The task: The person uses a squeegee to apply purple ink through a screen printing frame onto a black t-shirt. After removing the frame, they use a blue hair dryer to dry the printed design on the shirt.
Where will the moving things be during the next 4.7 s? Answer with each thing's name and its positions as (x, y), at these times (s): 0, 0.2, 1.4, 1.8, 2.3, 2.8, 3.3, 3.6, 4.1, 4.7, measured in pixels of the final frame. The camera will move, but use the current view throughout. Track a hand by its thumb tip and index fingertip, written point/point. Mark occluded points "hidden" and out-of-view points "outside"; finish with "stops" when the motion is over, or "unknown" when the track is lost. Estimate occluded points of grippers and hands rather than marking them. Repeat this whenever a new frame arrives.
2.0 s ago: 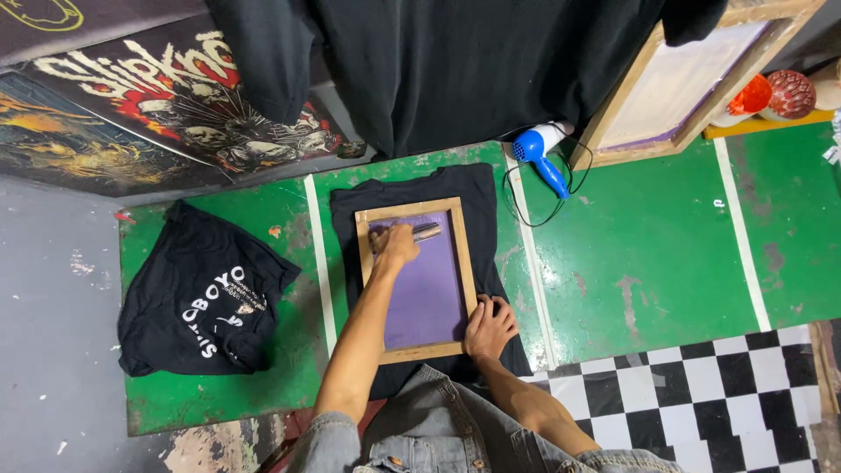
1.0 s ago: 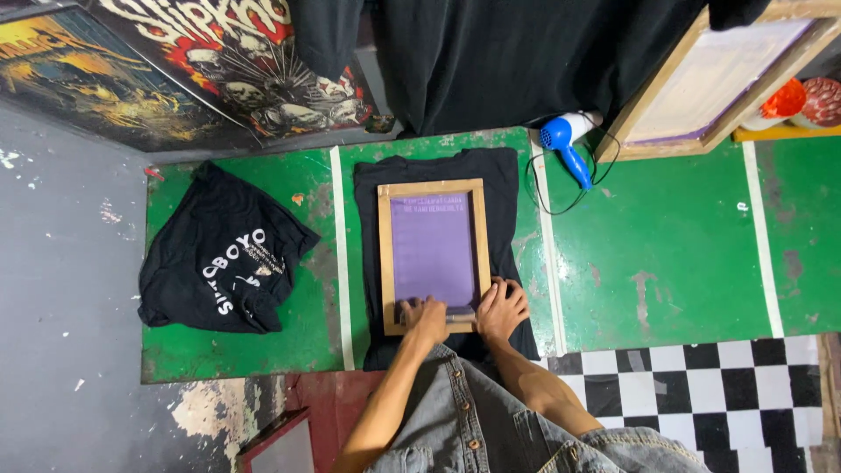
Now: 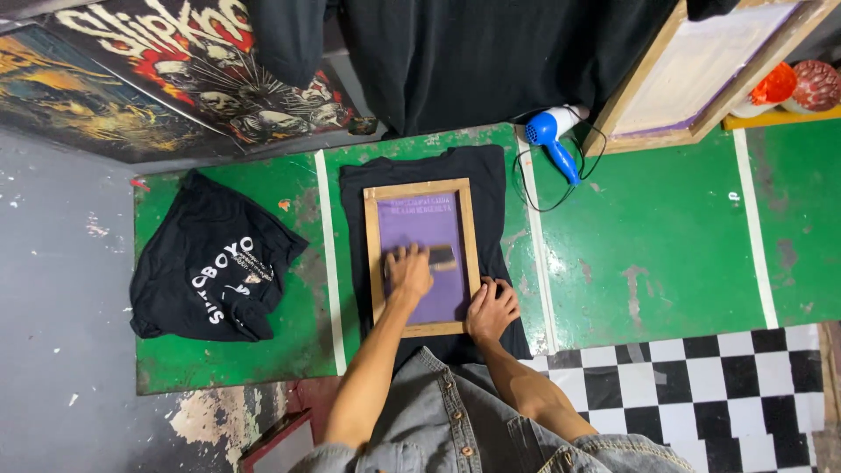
wooden screen frame with purple mesh: (422, 259) (422, 259) (422, 259) (422, 259) (422, 259) (422, 259) (420, 267) (418, 266) (417, 276) (410, 280)
squeegee with yellow blade: (423, 259) (426, 298) (415, 207) (412, 216) (410, 231) stops
left hand: (429, 276)/(425, 250) (430, 314)/(429, 289) (416, 224)/(416, 199) (414, 250)/(415, 203) (409, 304)/(404, 281) (416, 331)/(408, 317) (407, 339)/(412, 323) (399, 335)/(410, 324) (392, 341)/(407, 327) (389, 342)/(402, 324)
right hand: (485, 286)/(486, 281) (484, 286)/(485, 280) (483, 285)/(484, 277) (482, 284)/(482, 277) (483, 284)/(482, 277) (473, 282)/(483, 266) (462, 340)/(468, 324) (461, 336)/(466, 317) (461, 351)/(466, 327) (460, 351)/(466, 325)

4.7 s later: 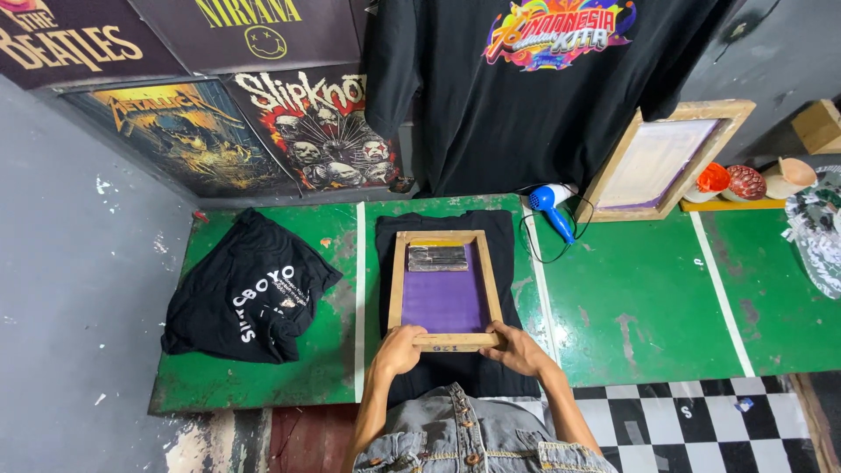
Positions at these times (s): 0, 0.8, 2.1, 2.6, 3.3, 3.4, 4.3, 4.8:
wooden screen frame with purple mesh: (443, 289) (441, 292) (439, 308) (453, 310) (630, 306) (639, 303) stops
left hand: (419, 345)/(431, 332) (425, 351)/(426, 340) (405, 304)/(386, 294) (409, 306)/(400, 304) (582, 306)/(563, 304) (594, 300)/(574, 296) (586, 280)/(567, 279) (525, 298)/(518, 295)
right hand: (482, 354)/(486, 334) (480, 341)/(497, 325) (473, 314)/(488, 303) (485, 300)/(496, 290) (666, 303)/(674, 299) (676, 303)/(685, 299) (646, 287)/(651, 283) (538, 243)/(552, 227)

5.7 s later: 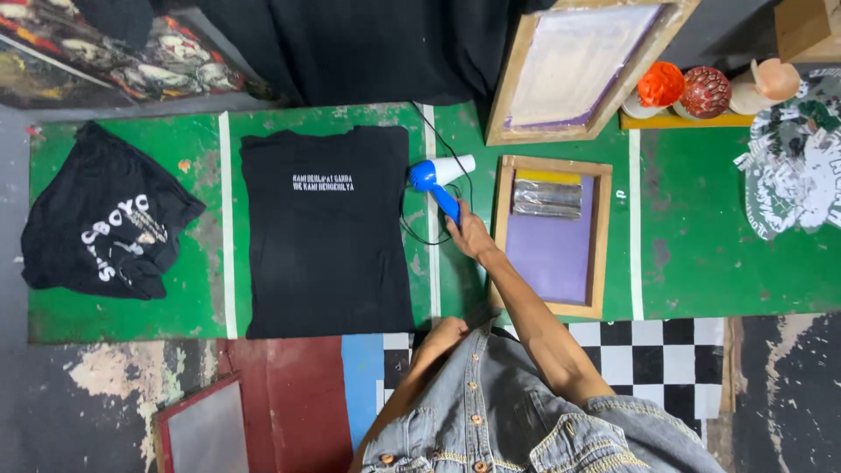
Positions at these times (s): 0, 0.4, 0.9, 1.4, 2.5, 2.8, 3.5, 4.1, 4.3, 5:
blue and white hair dryer: (434, 179) (435, 209) (414, 223) (362, 245) (263, 290) (246, 291) (254, 247) (264, 251) (217, 227) (308, 216)
left hand: (475, 342)/(471, 338) (463, 361)/(468, 366) (436, 303)/(432, 299) (383, 247)/(389, 242) (286, 291)/(289, 290) (272, 293)/(273, 293) (275, 259)/(276, 264) (283, 266)/(286, 274) (239, 238)/(244, 247) (312, 239)/(306, 239)
right hand: (446, 219)/(454, 204) (452, 247)/(456, 230) (440, 263)/(440, 242) (396, 290)/(399, 261) (380, 288)/(380, 261) (378, 302)/(378, 277) (322, 266)/(330, 242) (292, 239)/(289, 208) (301, 228)/(312, 203) (240, 225)/(239, 198)

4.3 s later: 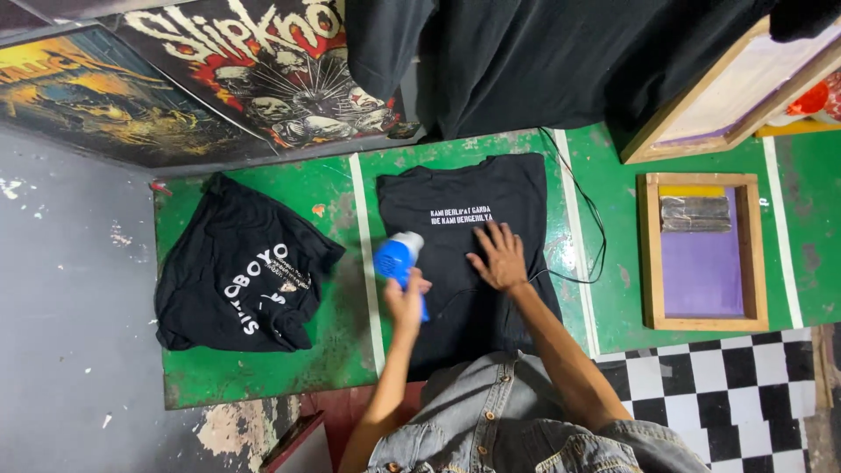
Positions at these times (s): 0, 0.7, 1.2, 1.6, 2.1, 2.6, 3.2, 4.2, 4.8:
blue and white hair dryer: (398, 260) (519, 245) (337, 241) (579, 248) (385, 232) (376, 248) (530, 239) (497, 228) (501, 231)
left hand: (416, 269)/(417, 278) (517, 267)/(503, 267) (360, 252)/(358, 261) (572, 272)/(554, 275) (400, 244)/(396, 248) (397, 259)/(393, 257) (531, 262)/(516, 264) (499, 249)/(483, 252) (512, 253)/(497, 256)
right hand: (470, 255)/(475, 229) (401, 256)/(400, 229) (481, 239)/(485, 213) (417, 253)/(415, 226) (491, 245)/(492, 217) (474, 235)/(477, 210) (438, 244)/(435, 217) (437, 243)/(440, 212) (458, 248)/(456, 219)

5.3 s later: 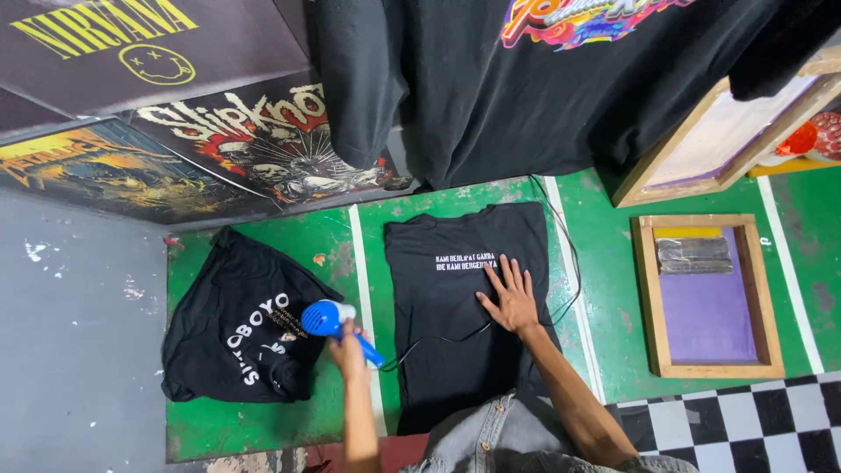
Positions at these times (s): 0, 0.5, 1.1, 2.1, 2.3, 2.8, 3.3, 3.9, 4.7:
blue and white hair dryer: (330, 321) (531, 300) (517, 297) (550, 300) (582, 326) (378, 275) (414, 271) (509, 284) (436, 285)
left hand: (349, 317)/(348, 324) (524, 322)/(513, 309) (508, 318)/(496, 308) (537, 323)/(526, 306) (561, 342)/(553, 323) (393, 288)/(387, 291) (427, 287)/(422, 291) (502, 308)/(490, 305) (450, 304)/(441, 315)
right hand: (477, 295)/(484, 266) (410, 304)/(404, 273) (462, 310)/(458, 272) (408, 295)/(406, 266) (420, 295)/(419, 266) (483, 292)/(485, 266) (453, 282)/(457, 256) (447, 295)/(445, 272) (465, 298)/(465, 271)

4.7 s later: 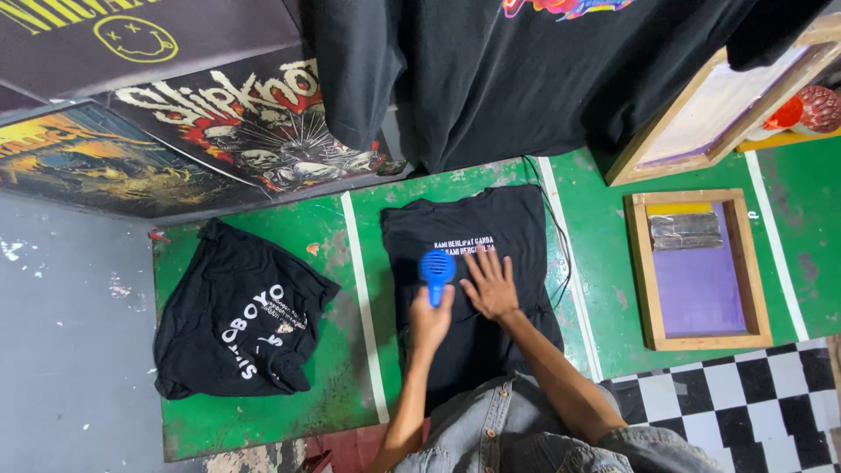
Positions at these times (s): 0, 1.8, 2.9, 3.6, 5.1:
blue and white hair dryer: (436, 269) (435, 263) (547, 270) (392, 289) (493, 278)
left hand: (451, 288)/(442, 299) (450, 280)/(444, 285) (524, 283)/(510, 262) (412, 301)/(409, 313) (503, 303)/(492, 306)
right hand: (465, 282)/(465, 255) (458, 280)/(455, 258) (480, 273)/(486, 246) (475, 274)/(484, 247) (428, 280)/(434, 250)

